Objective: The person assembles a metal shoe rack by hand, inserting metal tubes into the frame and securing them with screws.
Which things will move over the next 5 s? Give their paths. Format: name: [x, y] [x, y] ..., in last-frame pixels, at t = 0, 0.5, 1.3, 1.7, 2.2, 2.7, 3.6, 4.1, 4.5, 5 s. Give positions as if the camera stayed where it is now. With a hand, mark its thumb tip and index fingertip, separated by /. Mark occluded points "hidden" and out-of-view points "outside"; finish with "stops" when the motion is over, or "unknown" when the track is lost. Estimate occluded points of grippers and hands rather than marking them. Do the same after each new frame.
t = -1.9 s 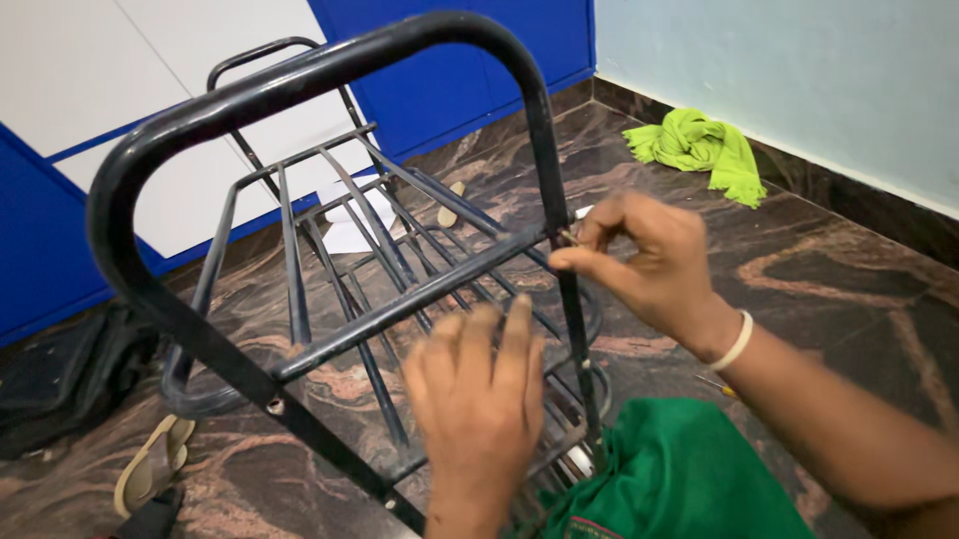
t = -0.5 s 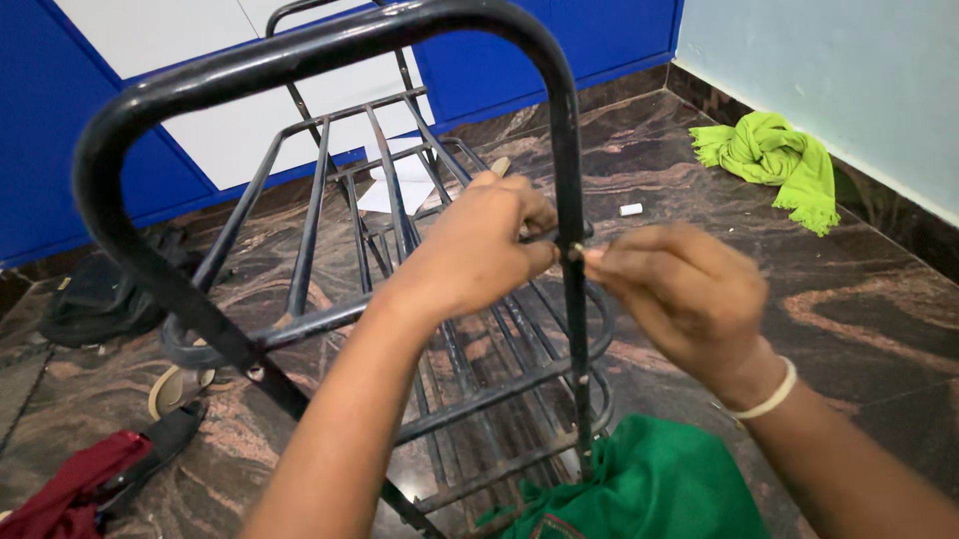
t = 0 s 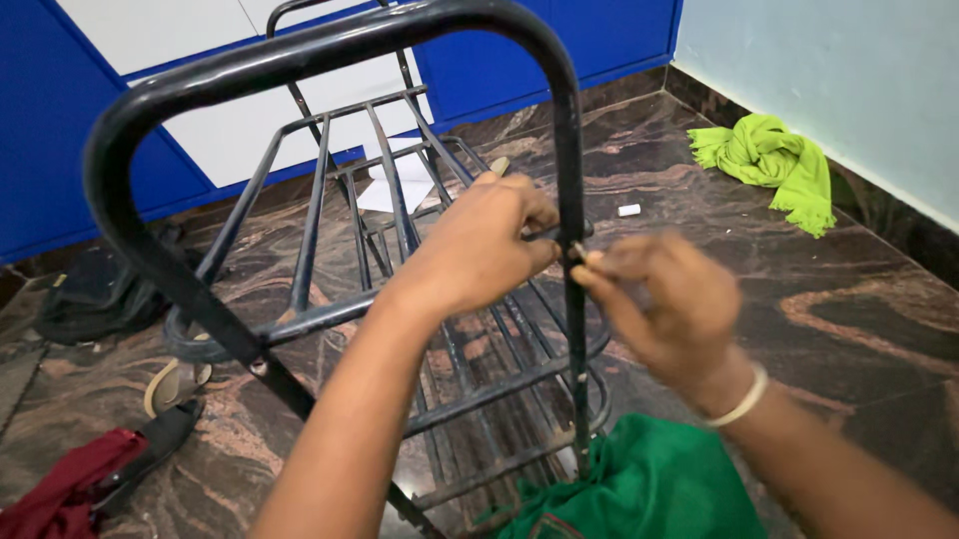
black metal shoe rack: [397, 262] [408, 256] [432, 225] [441, 223] [439, 247] [452, 255] [454, 244] [445, 250] stops
long metal screw: [581, 253] [580, 265] [568, 229] [538, 226] [537, 218] [586, 251] [577, 248] stops
left hand: [551, 253]/[545, 230] [549, 254]/[549, 226] [527, 268]/[526, 237] [528, 267]/[530, 231] [529, 258]/[524, 227] [536, 249]/[524, 220] [532, 239]/[522, 217] [531, 241]/[522, 219] [528, 241]/[517, 224] [530, 242]/[520, 237]
right hand: [576, 273]/[608, 263] [597, 287]/[615, 277] [591, 225]/[581, 211] [557, 219]/[541, 214] [555, 217]/[544, 207] [612, 267]/[627, 251] [588, 275]/[608, 260] stops

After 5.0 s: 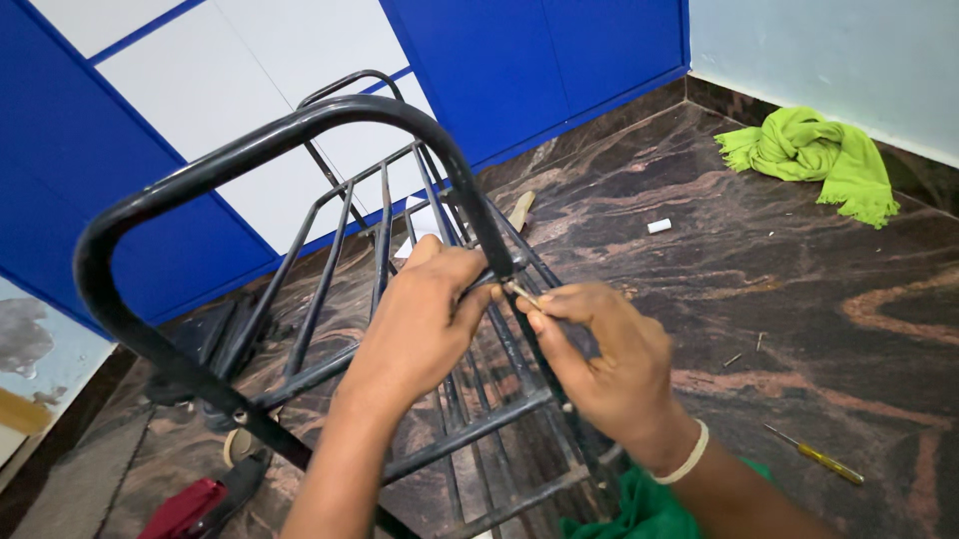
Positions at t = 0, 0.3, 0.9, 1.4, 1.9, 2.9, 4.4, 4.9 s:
black metal shoe rack: [408, 307] [405, 307] [403, 304] [405, 305] [411, 327] [416, 321] [399, 358] [394, 362]
long metal screw: [524, 295] [525, 291] [512, 291] [519, 297] [547, 290] [562, 288] [562, 273] [553, 285]
left hand: [490, 291]/[483, 286] [493, 293]/[483, 283] [493, 293]/[496, 273] [497, 297]/[501, 278] [322, 420]/[280, 387] [325, 415]/[224, 382] [314, 406]/[181, 394] [313, 411]/[167, 398]
right hand: [539, 316]/[554, 306] [536, 312]/[550, 300] [522, 317]/[531, 299] [528, 330]/[538, 316] [548, 310]/[556, 276] [567, 297]/[549, 238] [548, 293]/[538, 253] [558, 287]/[545, 272]

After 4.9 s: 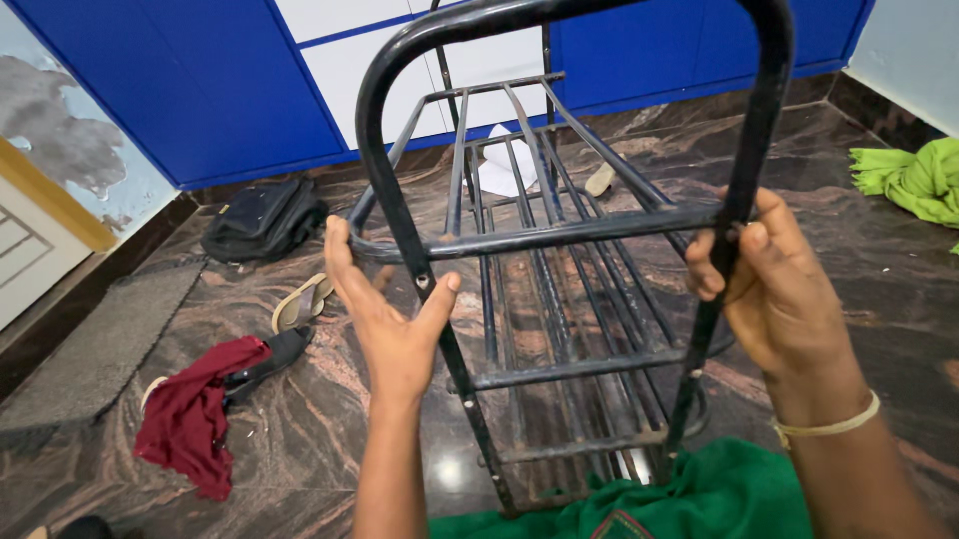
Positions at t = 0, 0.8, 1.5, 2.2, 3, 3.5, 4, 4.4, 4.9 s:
black metal shoe rack: [547, 255] [543, 266] [540, 279] [539, 278] [515, 284] [525, 284] [519, 281] [520, 281] [505, 283]
left hand: [453, 277]/[335, 219] [463, 285]/[370, 219] [467, 275]/[439, 256] [467, 281]/[438, 257] [415, 294]/[350, 250] [374, 267]/[417, 246] [361, 245]/[405, 233] [368, 255]/[410, 241] [366, 266]/[394, 258]
right hand: [758, 227]/[735, 212] [458, 285]/[452, 246] [467, 282]/[454, 251] [477, 282]/[453, 253] [489, 119]/[491, 94] [406, 119]/[459, 77] [418, 122]/[451, 73] [421, 124]/[452, 73] [398, 138]/[424, 76]

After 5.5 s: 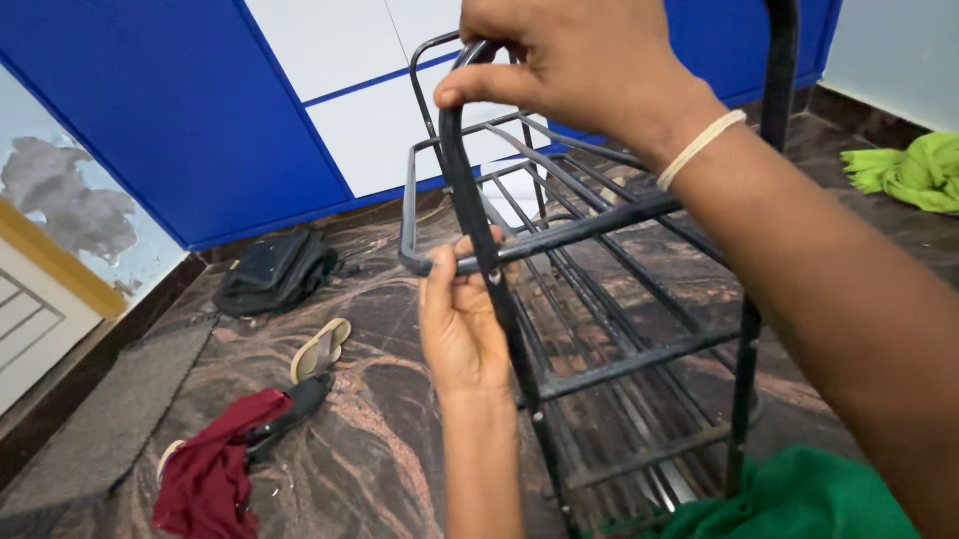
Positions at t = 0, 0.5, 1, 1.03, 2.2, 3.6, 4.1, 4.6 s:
black metal shoe rack: [584, 277] [588, 276] [579, 270] [578, 269] [573, 280] [572, 263] [589, 253] [587, 243]
left hand: [439, 254]/[459, 245] [371, 305]/[334, 265] [461, 250]/[459, 274] [462, 250]/[459, 275] [356, 317]/[452, 253] [474, 301]/[478, 258] [513, 282]/[501, 236] [545, 298]/[540, 274]
right hand: [443, 99]/[492, 49] [436, 121]/[485, 63] [446, 103]/[488, 43] [447, 103]/[489, 44] [437, 129]/[491, 81] [458, 93]/[498, 64] unknown

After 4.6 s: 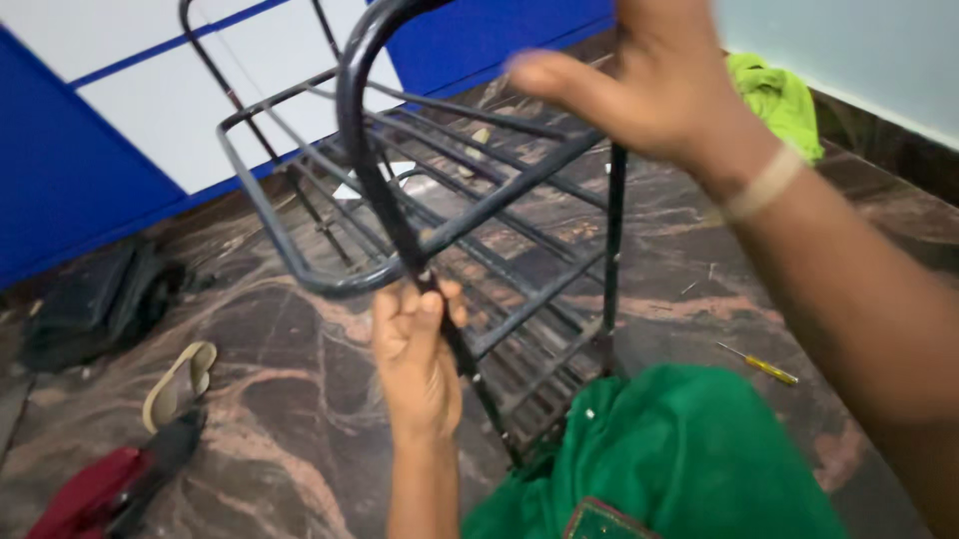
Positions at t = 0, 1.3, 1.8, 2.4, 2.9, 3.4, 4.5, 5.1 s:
black metal shoe rack: [472, 225] hidden hidden [548, 191] [522, 227] [469, 236] [473, 247] [464, 257]
long metal screw: hidden hidden hidden hidden [572, 310] [465, 323] [445, 346] [446, 361]
right hand: [518, 85]/[537, 15] [795, 348]/[797, 338] [754, 331]/[744, 314] [854, 374]/[846, 376] [621, 344]/[616, 320] [508, 359]/[494, 342] [469, 370]/[460, 349] [484, 395]/[465, 385]

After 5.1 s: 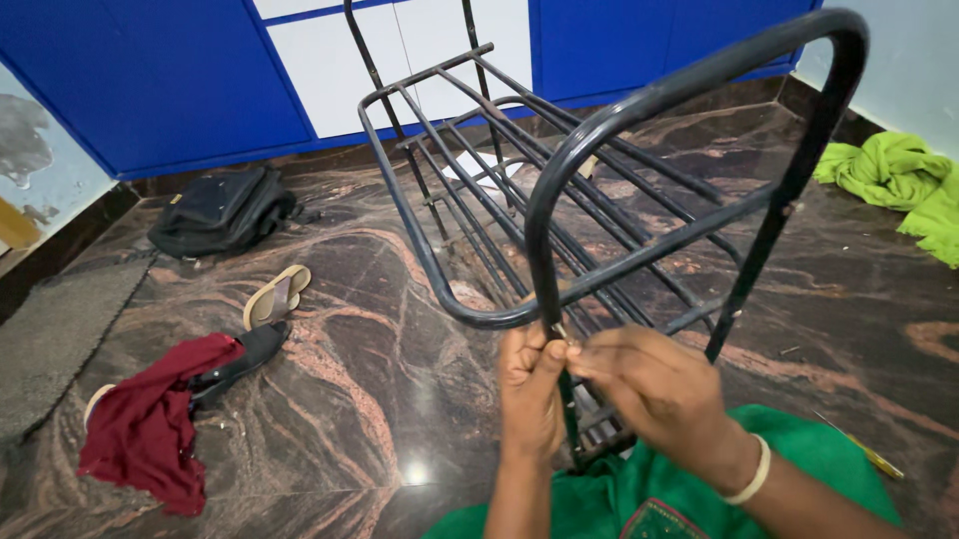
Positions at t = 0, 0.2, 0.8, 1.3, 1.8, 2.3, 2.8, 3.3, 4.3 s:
black metal shoe rack: [584, 247] [582, 247] [578, 250] [576, 252] [573, 254] [581, 251] [621, 226] [656, 198] [567, 215]
left hand: [560, 341]/[548, 305] [562, 343]/[549, 303] [555, 348]/[543, 311] [557, 353]/[545, 316] [554, 351]/[546, 329] [565, 334]/[507, 285] [589, 247]/[554, 228] [565, 183]/[509, 159] [501, 269]/[429, 256]
right hand: [589, 371]/[578, 358] [585, 368]/[573, 354] [569, 372]/[564, 363] [576, 367]/[566, 356] [622, 389]/[629, 372] [635, 317]/[627, 320] [611, 329]/[611, 322] [633, 317]/[630, 310] [585, 388]/[585, 375]

